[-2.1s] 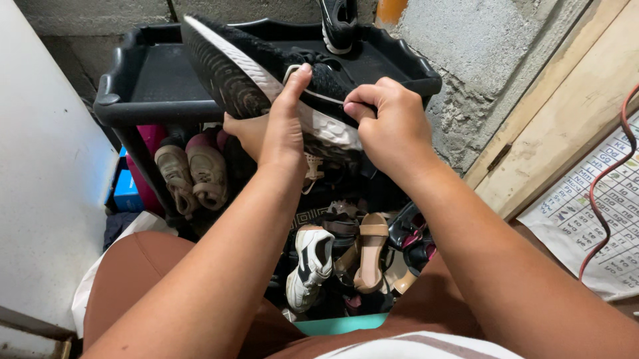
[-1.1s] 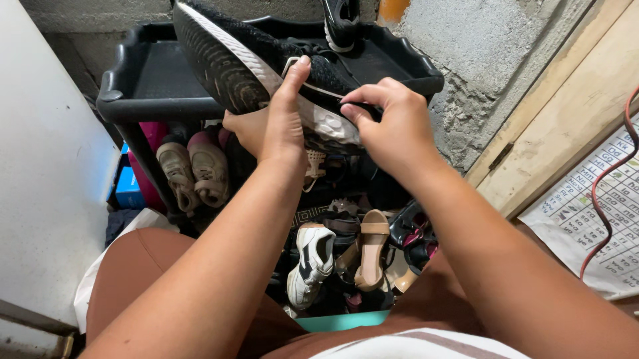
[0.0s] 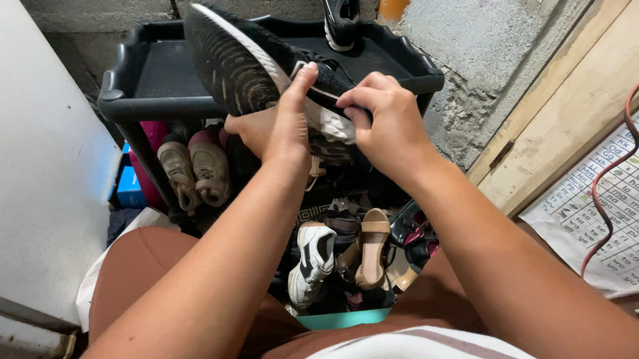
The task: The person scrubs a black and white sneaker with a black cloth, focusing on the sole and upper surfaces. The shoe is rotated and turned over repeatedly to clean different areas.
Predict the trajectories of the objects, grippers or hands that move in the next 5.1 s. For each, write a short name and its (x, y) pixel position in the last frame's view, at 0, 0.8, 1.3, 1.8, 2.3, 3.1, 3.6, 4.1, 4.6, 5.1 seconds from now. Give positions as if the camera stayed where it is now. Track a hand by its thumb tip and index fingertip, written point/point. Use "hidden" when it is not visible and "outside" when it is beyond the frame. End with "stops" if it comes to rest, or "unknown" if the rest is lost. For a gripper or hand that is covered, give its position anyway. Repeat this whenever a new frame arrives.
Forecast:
black and white sneaker: (272, 78) (276, 78) (278, 82) (257, 79) (249, 79) (234, 82) (258, 91) (294, 91) (279, 76) (272, 71)
black cloth: (359, 115) (353, 122) (376, 114) (358, 102) (344, 121) (348, 135) (348, 140) (366, 119) stops
left hand: (308, 66)/(237, 107) (313, 68)/(240, 101) (277, 51)/(249, 96) (279, 57)/(228, 113) (264, 57)/(227, 120) (252, 57)/(222, 121) (241, 60)/(248, 108) (278, 58)/(317, 68) (280, 52)/(300, 80) (278, 46)/(300, 62)
right hand: (348, 110)/(339, 102) (354, 114)/(347, 113) (379, 85)/(377, 80) (332, 99)/(331, 85) (318, 116)/(315, 106) (327, 113)/(322, 99) (351, 106)/(344, 92) (360, 90)/(352, 80) (372, 80)/(363, 78) (371, 84)/(363, 76)

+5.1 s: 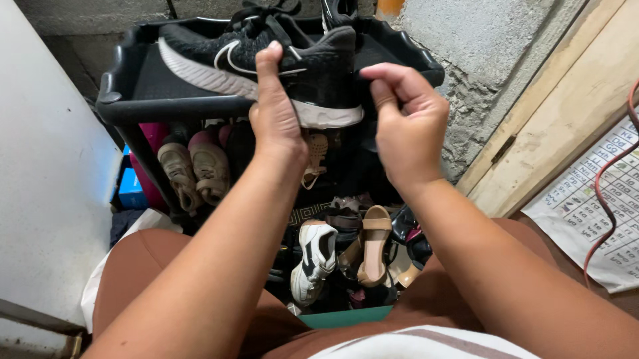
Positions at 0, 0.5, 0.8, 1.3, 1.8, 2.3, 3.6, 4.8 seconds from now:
black and white sneaker: (272, 70) (305, 64) (316, 54) (328, 53) (325, 65) (328, 68) (331, 76) (332, 76)
black cloth: (367, 118) (365, 92) (372, 126) (379, 118) (376, 109) (376, 105) (373, 127) (374, 95)
left hand: (277, 45)/(299, 60) (276, 46)/(324, 57) (263, 47)/(321, 49) (283, 30)/(348, 60) (328, 67)/(345, 69) (323, 73)/(348, 73) (314, 87)/(344, 84) (330, 84)/(353, 85)
right hand: (371, 80)/(363, 73) (347, 92)/(344, 80) (373, 88)/(369, 74) (369, 77)/(366, 60) (376, 78)/(366, 65) (382, 78)/(373, 66) (377, 88)/(369, 80) (375, 70)/(366, 58)

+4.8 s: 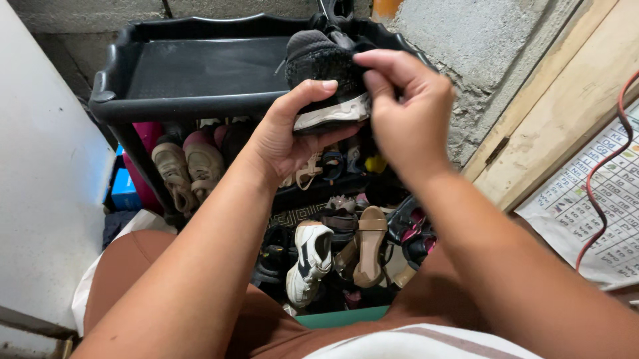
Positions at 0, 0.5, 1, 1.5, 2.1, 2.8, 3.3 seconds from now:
black and white sneaker: (326, 76) (357, 92) (343, 107) (349, 126) (350, 140) (351, 129) (353, 128)
black cloth: (367, 95) (409, 106) (394, 96) (394, 100) (400, 117) (403, 67) (404, 89)
left hand: (323, 84)/(347, 85) (341, 149)/(358, 95) (351, 125)/(359, 123) (359, 151)/(343, 132) (354, 160)/(338, 147) (344, 146)/(344, 134) (341, 146)/(343, 142)
right hand: (369, 71)/(360, 59) (429, 57)/(432, 51) (394, 76)/(400, 57) (378, 82)/(363, 75) (396, 73)/(383, 72) (417, 17)/(412, 9) (408, 45)/(402, 39)

